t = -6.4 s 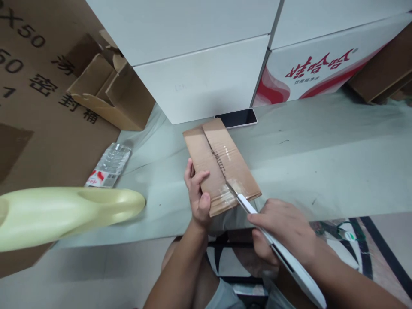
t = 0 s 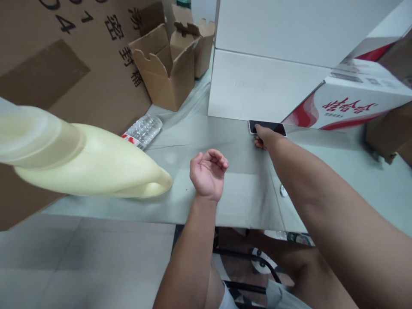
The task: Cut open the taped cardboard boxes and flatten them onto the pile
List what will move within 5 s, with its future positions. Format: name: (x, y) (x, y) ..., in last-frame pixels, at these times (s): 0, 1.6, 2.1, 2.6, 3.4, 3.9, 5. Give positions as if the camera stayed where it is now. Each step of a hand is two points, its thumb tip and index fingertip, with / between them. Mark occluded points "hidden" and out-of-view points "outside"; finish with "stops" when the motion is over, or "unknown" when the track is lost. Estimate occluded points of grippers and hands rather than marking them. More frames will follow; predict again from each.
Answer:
white utility knife: (283, 190) (283, 190) (283, 190) (283, 190) (316, 171) (308, 167) (309, 167)
left hand: (200, 150)/(216, 160) (209, 148)/(226, 157) (217, 148)/(233, 158) (219, 146)/(234, 156) (228, 156)/(227, 158) (262, 133)/(260, 120) unknown
right hand: (255, 125)/(253, 133) (265, 121)/(279, 122) (281, 128)/(283, 127) unknown

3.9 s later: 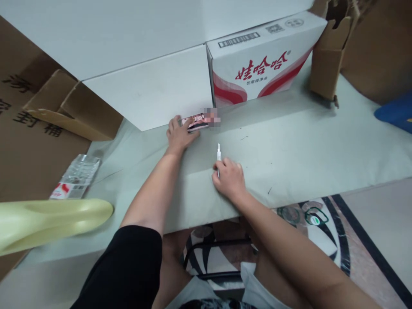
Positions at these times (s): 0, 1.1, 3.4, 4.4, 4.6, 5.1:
white utility knife: (219, 160) (216, 164) (150, 240) (176, 242) (171, 248) (209, 193)
brown cardboard box with tabbed flaps: (74, 109) hidden (159, 166) (167, 197) (166, 198) (184, 197)
right hand: (216, 171)/(214, 170) (217, 173)/(216, 172) (169, 225)/(151, 216) (175, 221)/(175, 213) (175, 224)/(176, 194) (210, 177)/(201, 179)

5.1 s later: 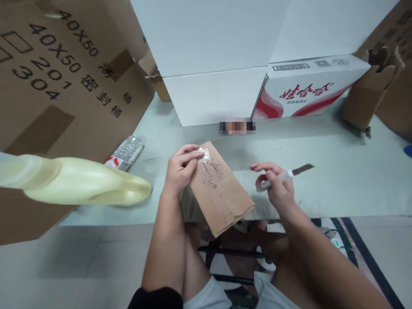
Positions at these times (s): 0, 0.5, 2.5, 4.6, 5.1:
white utility knife: (281, 177) (248, 137) (206, 211) (223, 168) (263, 168)
brown cardboard box with tabbed flaps: (219, 189) (219, 189) (201, 167) hidden (212, 174)
left hand: (195, 157)/(204, 155) (193, 156)/(203, 154) (172, 155)/(168, 149) unknown
right hand: (262, 170)/(252, 172) (242, 127)/(244, 132) (208, 210)/(191, 192) (242, 185)/(220, 183) (234, 159)/(232, 160)

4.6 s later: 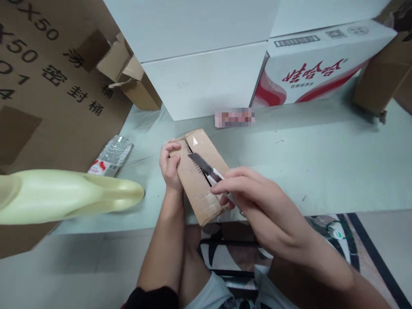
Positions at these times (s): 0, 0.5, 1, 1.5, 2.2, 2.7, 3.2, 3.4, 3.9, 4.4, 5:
white utility knife: (216, 178) (265, 176) (232, 200) (226, 197) (261, 197) (280, 223) (286, 242) (282, 240) (304, 266) (290, 249) (309, 267)
brown cardboard box with tabbed flaps: hidden (207, 177) (205, 175) (206, 176) (209, 176) (211, 177) (217, 175) stops
right hand: (240, 197)/(212, 200) (230, 164)/(228, 165) (204, 183)/(203, 173) (208, 179)/(204, 174) (226, 186)/(234, 200) (232, 193)/(236, 208) (245, 205)/(238, 211) (242, 206)/(238, 212) (255, 211)/(247, 220) (246, 203)/(241, 213) (252, 207)/(247, 218)

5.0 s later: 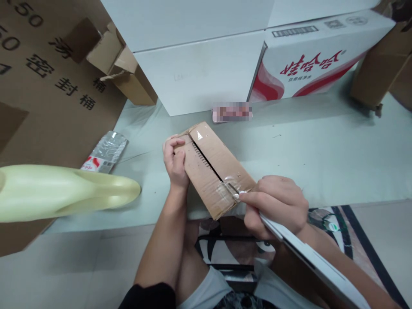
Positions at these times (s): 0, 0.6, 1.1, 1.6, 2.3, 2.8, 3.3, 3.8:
white utility knife: (306, 256) (276, 234) (283, 235) (300, 244) (301, 239) (292, 242) (307, 244) (369, 224)
right hand: (249, 199)/(243, 210) (239, 191)/(237, 202) (243, 194)/(240, 204) (246, 199)/(246, 212) (247, 194)/(244, 206) (246, 201)/(248, 217) (253, 202)/(253, 217) (303, 194)/(300, 207)

